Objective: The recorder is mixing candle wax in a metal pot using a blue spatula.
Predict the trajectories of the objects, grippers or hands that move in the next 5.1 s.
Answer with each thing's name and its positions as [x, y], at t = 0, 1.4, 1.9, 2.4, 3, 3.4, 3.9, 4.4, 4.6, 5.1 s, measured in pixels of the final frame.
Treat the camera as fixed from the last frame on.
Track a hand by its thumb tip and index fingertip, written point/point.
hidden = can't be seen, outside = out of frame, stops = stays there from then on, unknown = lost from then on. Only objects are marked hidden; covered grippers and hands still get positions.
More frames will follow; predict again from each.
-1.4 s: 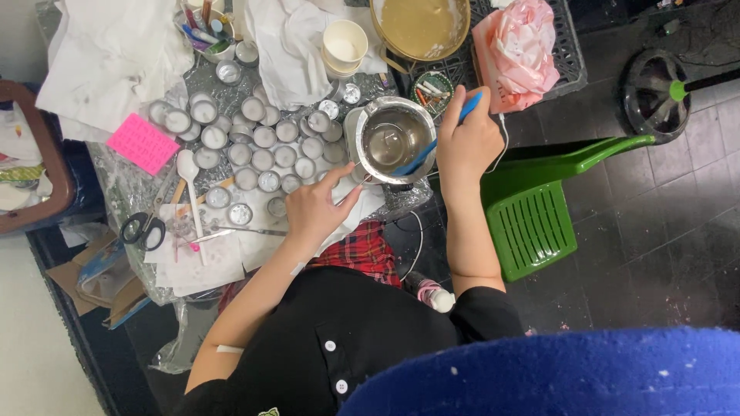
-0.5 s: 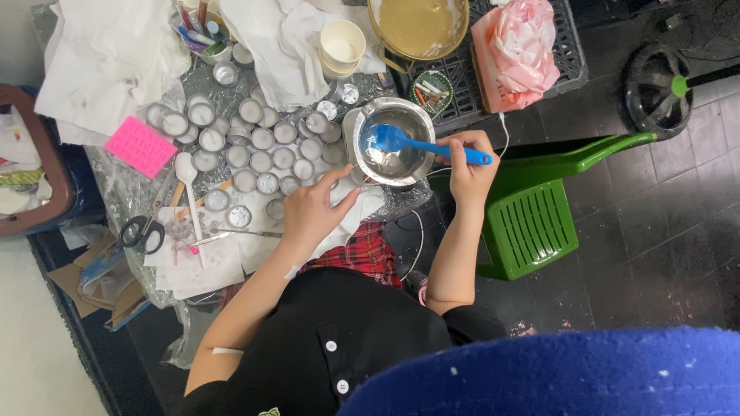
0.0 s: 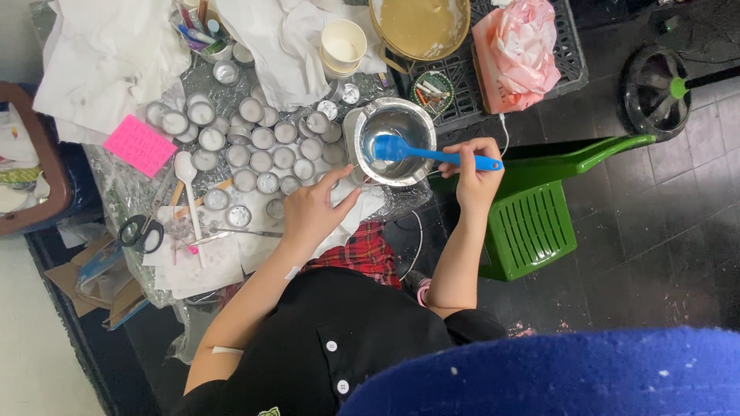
blue spatula: [435, 155] [429, 152] [432, 164] [423, 156] [436, 157] [447, 151] [426, 140] [431, 141] [428, 143] [423, 156]
right hand: [466, 145]/[467, 150] [456, 148]/[454, 148] [462, 149]/[458, 150] [451, 144]/[448, 147] [462, 138]/[458, 143] [473, 141]/[478, 141] [451, 122]/[453, 129] [452, 126]/[454, 131] [459, 135]/[456, 137] [459, 150]/[453, 152]

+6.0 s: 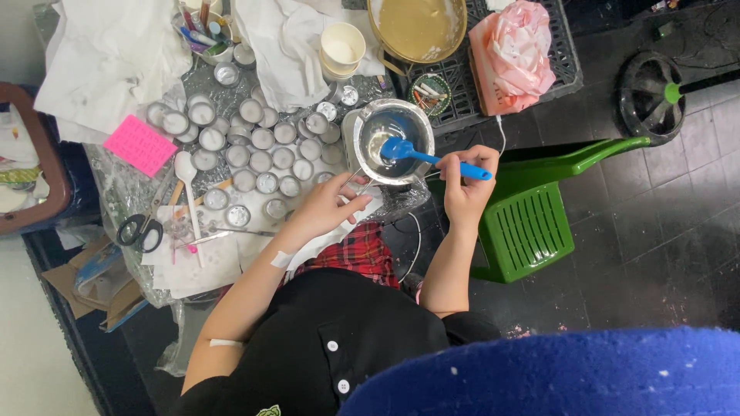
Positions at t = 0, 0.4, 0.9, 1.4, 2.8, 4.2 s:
blue spatula: [434, 159] [446, 140] [416, 119] [411, 142] [297, 179] [283, 165]
metal melting pot with wire handle: [393, 141] [392, 141] [390, 139] [379, 141] [229, 173] [221, 169]
left hand: [368, 199]/[362, 186] [373, 198]/[361, 197] [369, 194]/[351, 195] [357, 199]/[339, 203] [255, 242]/[239, 260] [250, 234]/[239, 252]
right hand: [452, 155]/[466, 156] [462, 141]/[473, 136] [419, 120]/[421, 114] [424, 144]/[430, 141] [324, 187]/[321, 181] [310, 173]/[308, 171]

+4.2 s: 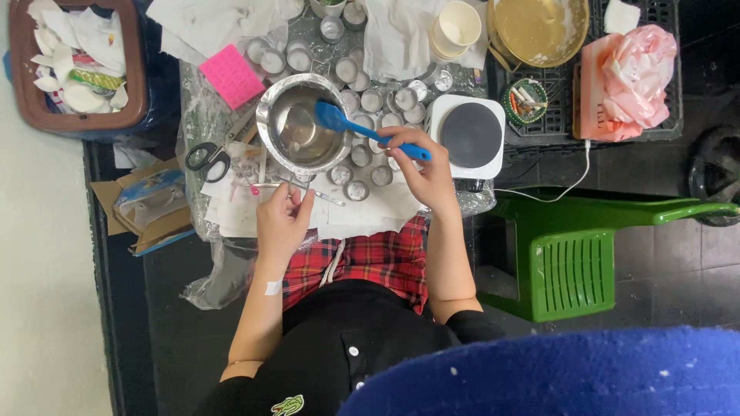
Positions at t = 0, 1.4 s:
blue spatula: [370, 133] [390, 166]
metal melting pot with wire handle: [305, 124] [338, 135]
left hand: [312, 193]/[296, 206] [333, 201]/[316, 212]
right hand: [392, 148]/[391, 146] [420, 187]/[413, 181]

